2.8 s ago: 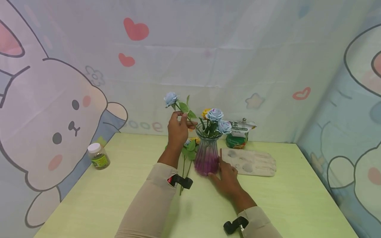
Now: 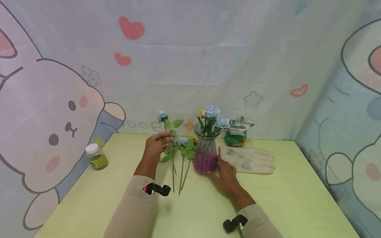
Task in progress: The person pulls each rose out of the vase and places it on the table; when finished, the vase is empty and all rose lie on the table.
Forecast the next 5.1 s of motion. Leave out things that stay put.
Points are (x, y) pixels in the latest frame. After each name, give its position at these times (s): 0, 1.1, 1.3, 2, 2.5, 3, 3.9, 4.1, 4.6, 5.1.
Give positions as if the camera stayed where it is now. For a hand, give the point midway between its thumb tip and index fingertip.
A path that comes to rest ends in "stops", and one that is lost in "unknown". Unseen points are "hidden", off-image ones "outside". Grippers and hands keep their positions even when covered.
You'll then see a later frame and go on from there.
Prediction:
light blue rose: (166, 130) (162, 150) (162, 150) (161, 152) (162, 152) (164, 152) (163, 149) stops
left hand: (170, 134) (164, 153) (164, 155) (163, 156) (164, 156) (165, 157) (166, 157) (166, 157) (169, 151) (182, 143)

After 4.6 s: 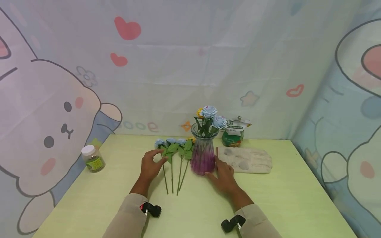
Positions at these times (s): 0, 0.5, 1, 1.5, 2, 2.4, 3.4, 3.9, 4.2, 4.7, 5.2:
yellow rose: (200, 116) (200, 116) (200, 116) (199, 117) (189, 111) (181, 114) (185, 114) (184, 113) (180, 112) (179, 113) (166, 113)
left hand: (167, 152) (179, 143) (189, 132) (197, 128) (189, 118) (183, 116) (193, 123) (192, 122) (191, 122) (190, 121) (180, 116)

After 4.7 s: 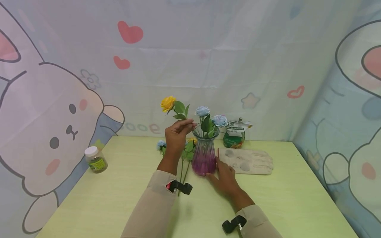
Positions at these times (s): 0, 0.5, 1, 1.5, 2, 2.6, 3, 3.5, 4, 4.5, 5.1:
yellow rose: (180, 114) (168, 114) (157, 120) (160, 127) (160, 139) (154, 150) (155, 154) (154, 156) (156, 156) (159, 155) (156, 151)
left hand: (192, 122) (181, 118) (169, 119) (166, 129) (165, 142) (159, 154) (160, 159) (158, 159) (160, 158) (163, 157) (163, 158)

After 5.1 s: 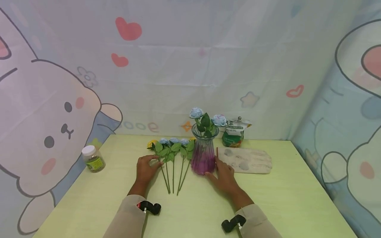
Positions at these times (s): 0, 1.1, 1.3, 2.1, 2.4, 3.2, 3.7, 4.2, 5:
light blue rose: (198, 119) (198, 119) (198, 119) (199, 119) (199, 120) (185, 113) (185, 115) (189, 116) (181, 111)
left hand: (162, 157) (183, 135) (185, 129) (197, 122) (198, 123) (183, 109) (187, 115) (192, 125) (188, 120)

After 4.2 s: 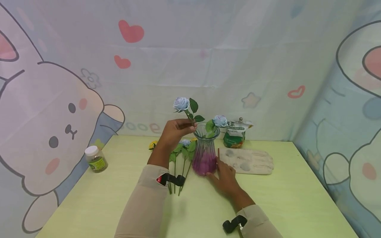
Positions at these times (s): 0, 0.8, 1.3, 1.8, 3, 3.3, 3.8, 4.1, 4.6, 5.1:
light blue rose: (190, 116) (183, 112) (181, 113) (171, 114) (159, 105) (153, 114) (155, 121) (159, 127) (158, 139) (152, 146)
left hand: (194, 125) (189, 120) (192, 122) (184, 118) (172, 109) (166, 114) (165, 120) (169, 128) (163, 144) (158, 152)

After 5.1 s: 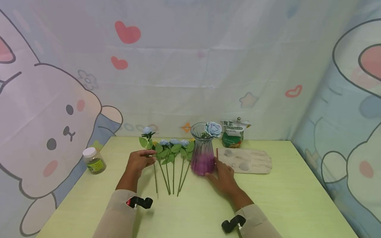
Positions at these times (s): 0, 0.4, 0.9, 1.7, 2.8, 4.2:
light blue rose: (150, 147) (146, 152) (143, 157) (149, 155) stops
left hand: (156, 152) (152, 158) (149, 163) (153, 159) (158, 154) (195, 136)

